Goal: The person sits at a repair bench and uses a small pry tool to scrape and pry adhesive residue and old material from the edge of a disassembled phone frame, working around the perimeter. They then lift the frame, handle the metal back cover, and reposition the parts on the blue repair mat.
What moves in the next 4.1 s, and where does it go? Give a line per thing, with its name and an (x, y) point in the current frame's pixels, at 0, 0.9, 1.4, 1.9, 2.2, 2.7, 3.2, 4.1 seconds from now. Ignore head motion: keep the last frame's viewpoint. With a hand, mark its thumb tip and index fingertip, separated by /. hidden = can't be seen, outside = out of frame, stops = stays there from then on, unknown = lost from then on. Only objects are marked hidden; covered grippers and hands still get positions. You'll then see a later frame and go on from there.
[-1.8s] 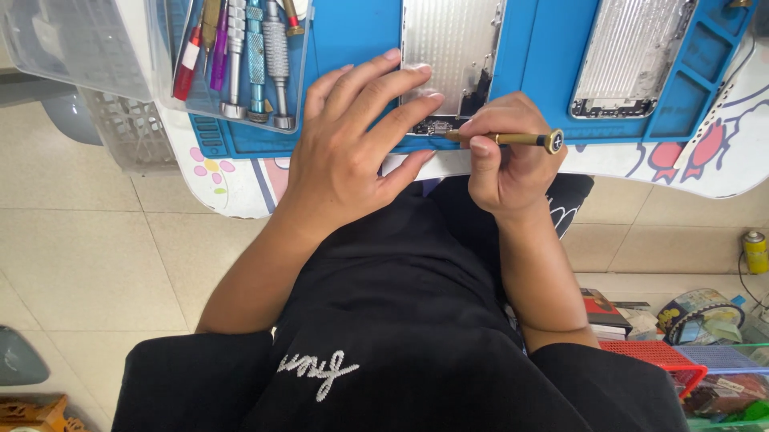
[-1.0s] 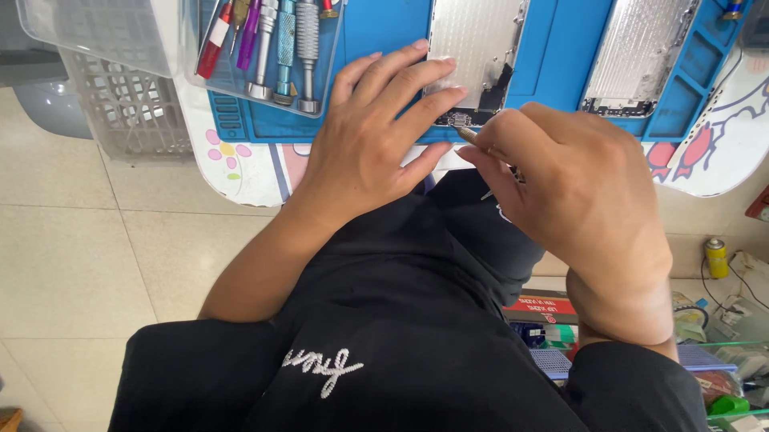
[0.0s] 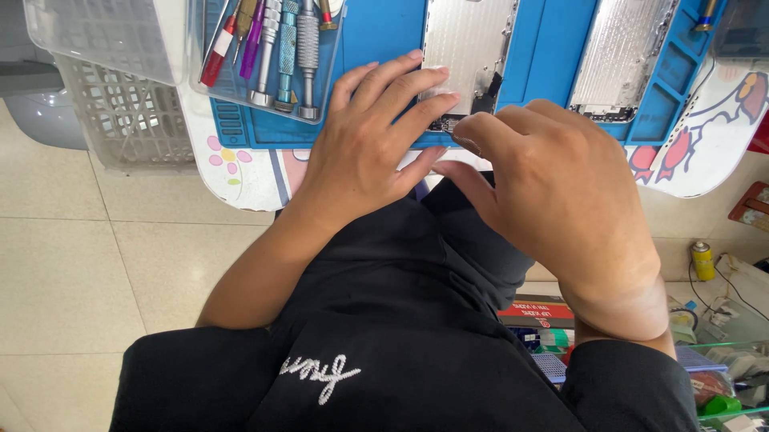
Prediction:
gold precision screwdriver: hidden (528, 152) (535, 128) (520, 133) (520, 134) (516, 135) (527, 134) (624, 136)
left hand: (439, 151)/(451, 100) (448, 158)/(456, 115) (449, 157)/(459, 109) (447, 153)/(455, 108) (441, 153)/(452, 106) (445, 153)/(455, 106) (449, 148)/(452, 120) (436, 143)/(417, 146)
right hand: (447, 167)/(466, 138) (503, 156)/(507, 134) (530, 122)/(529, 116) (518, 135)/(510, 122) (518, 133)/(511, 122) (511, 137)/(506, 125) (532, 138)/(518, 123) (657, 137)/(627, 127)

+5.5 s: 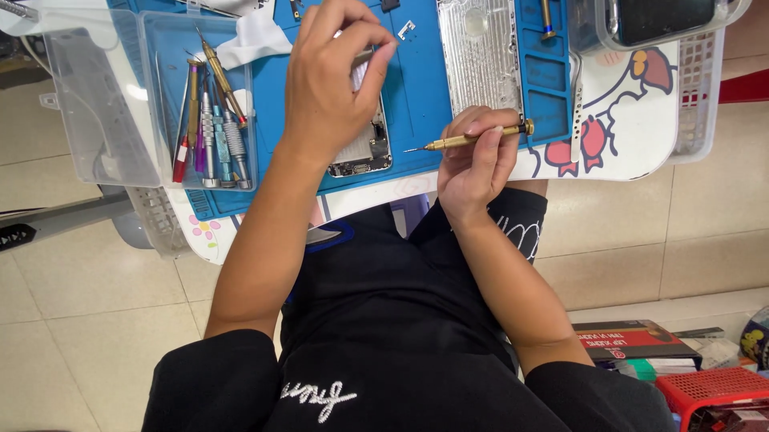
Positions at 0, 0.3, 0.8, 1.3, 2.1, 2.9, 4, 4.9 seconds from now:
gold precision screwdriver: (472, 139) (496, 127) (476, 116) (464, 108) (447, 89) (454, 90) (463, 102) (351, 162)
left hand: (387, 52)/(382, 51) (379, 60)/(386, 53) (376, 54)/(388, 42) (363, 50)/(380, 36) (381, 66)/(387, 40) (409, 102)/(400, 62) (367, 65)/(366, 34) (340, 192)/(306, 132)
right hand: (495, 129)/(475, 131) (527, 133)/(508, 122) (479, 111)/(471, 109) (466, 99)/(457, 103) (446, 90)/(448, 76) (455, 90)/(456, 74) (471, 104)/(468, 92) (343, 167)/(355, 153)

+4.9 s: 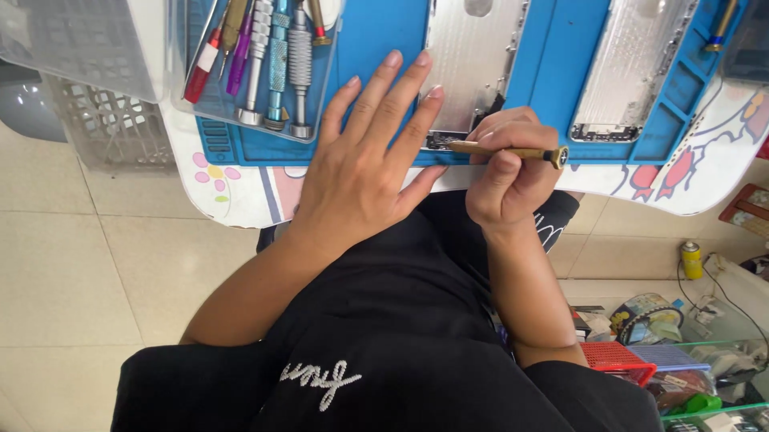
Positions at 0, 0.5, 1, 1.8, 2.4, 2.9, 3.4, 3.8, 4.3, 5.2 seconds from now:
gold precision screwdriver: (501, 151) (503, 150) (506, 150) (488, 157) (457, 165) (459, 178) (468, 178) (474, 184) (470, 178) (457, 195)
left hand: (441, 172)/(438, 90) (444, 170)/(439, 89) (445, 170)/(441, 88) (456, 168)/(457, 105) (469, 163)/(481, 151) (471, 170)/(487, 157) (465, 171)/(488, 154) (472, 179)/(488, 155) (466, 169)/(479, 155) (478, 184)/(458, 172)
right hand: (502, 159)/(497, 137) (505, 163)/(499, 139) (505, 159)/(501, 137) (458, 148)/(482, 132) (450, 160)/(483, 124) (448, 158)/(502, 116) (447, 160)/(491, 114) (440, 163)/(492, 124) (447, 172)/(510, 126) (436, 178)/(506, 136)

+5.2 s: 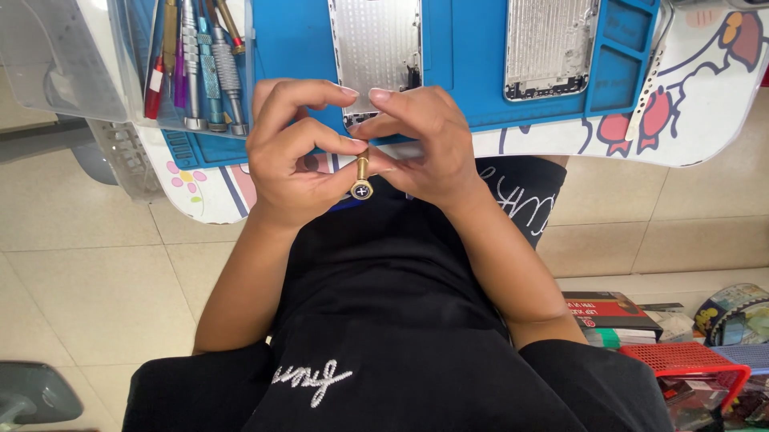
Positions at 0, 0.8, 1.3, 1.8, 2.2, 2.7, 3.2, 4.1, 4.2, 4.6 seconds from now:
gold precision screwdriver: (362, 166) (449, 95) (442, 117) (417, 116) (412, 118) (410, 117) (410, 118) hidden hidden hidden
left hand: (388, 155)/(358, 143) (357, 142)/(352, 108) (295, 150)/(333, 94) (298, 148)/(335, 89) (306, 151)/(339, 91) (302, 159)/(339, 96) (307, 155)/(340, 94) (302, 147)/(325, 95) stops
right hand: (346, 154)/(378, 97) (433, 102)/(461, 46) (451, 125)/(449, 107) (417, 121)/(417, 108) (412, 125)/(413, 112) (413, 119)/(414, 105) (415, 124)/(417, 109) (353, 129)/(379, 128) (346, 138)/(346, 128) (349, 146)/(355, 132)

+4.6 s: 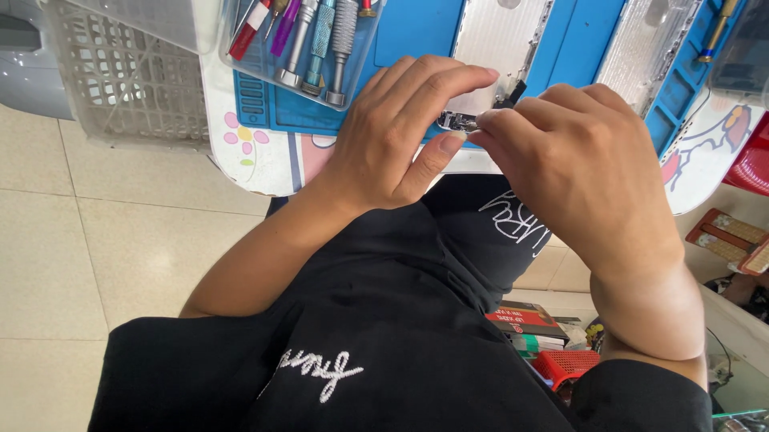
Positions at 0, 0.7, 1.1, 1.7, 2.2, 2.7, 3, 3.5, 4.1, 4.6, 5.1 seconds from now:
gold precision screwdriver: hidden hidden hidden hidden (550, 129) (557, 131) (546, 137) (531, 136) (529, 139) (532, 138) (568, 134)
left hand: (462, 140)/(479, 81) (466, 136)/(478, 78) (464, 136)/(479, 80) (460, 126)/(487, 75) (468, 123)/(483, 82) (471, 122)/(489, 76) (475, 121)/(491, 74) (479, 126)/(490, 75) (479, 129)/(489, 77) (477, 126)/(489, 76) (491, 145)/(497, 98)
right hand: (479, 142)/(495, 131) (490, 142)/(485, 124) (485, 134)/(498, 118) (523, 130)/(517, 113) (555, 114)/(557, 116) (572, 127)/(569, 120) (573, 148)/(555, 126) (550, 143)/(544, 127) (548, 146)/(540, 129) (551, 142)/(543, 126) (611, 145)/(582, 122)

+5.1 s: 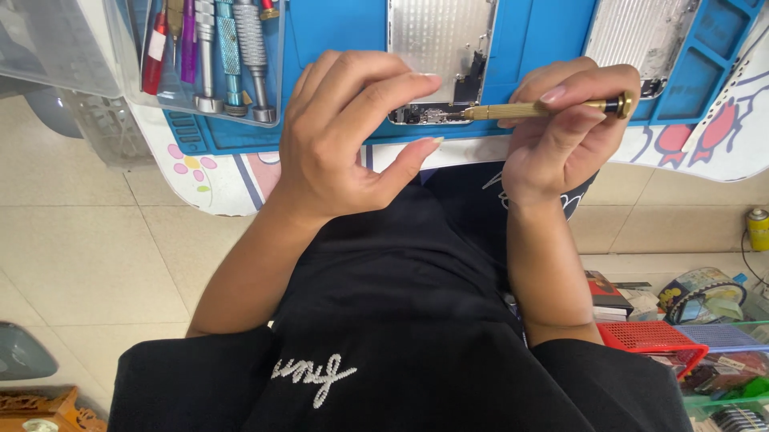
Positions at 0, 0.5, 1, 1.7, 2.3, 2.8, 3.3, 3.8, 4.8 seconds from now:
gold precision screwdriver: (538, 110) (540, 104) (622, 94) (658, 85) (651, 84) (646, 78) (636, 75) stops
left hand: (438, 139)/(430, 84) (436, 116)/(424, 110) (441, 131)/(429, 132) (517, 30)/(505, 37) outside outside (495, 25)/outside (493, 20)/outside (517, 20)/outside
right hand: (588, 123)/(562, 91) (593, 109)/(565, 85) (697, 91)/(649, 77) (728, 92)/(688, 74) (722, 87)/(677, 71) (719, 84)/(671, 68) (710, 71)/(667, 62) (703, 72)/(659, 63) (704, 69)/(661, 57)

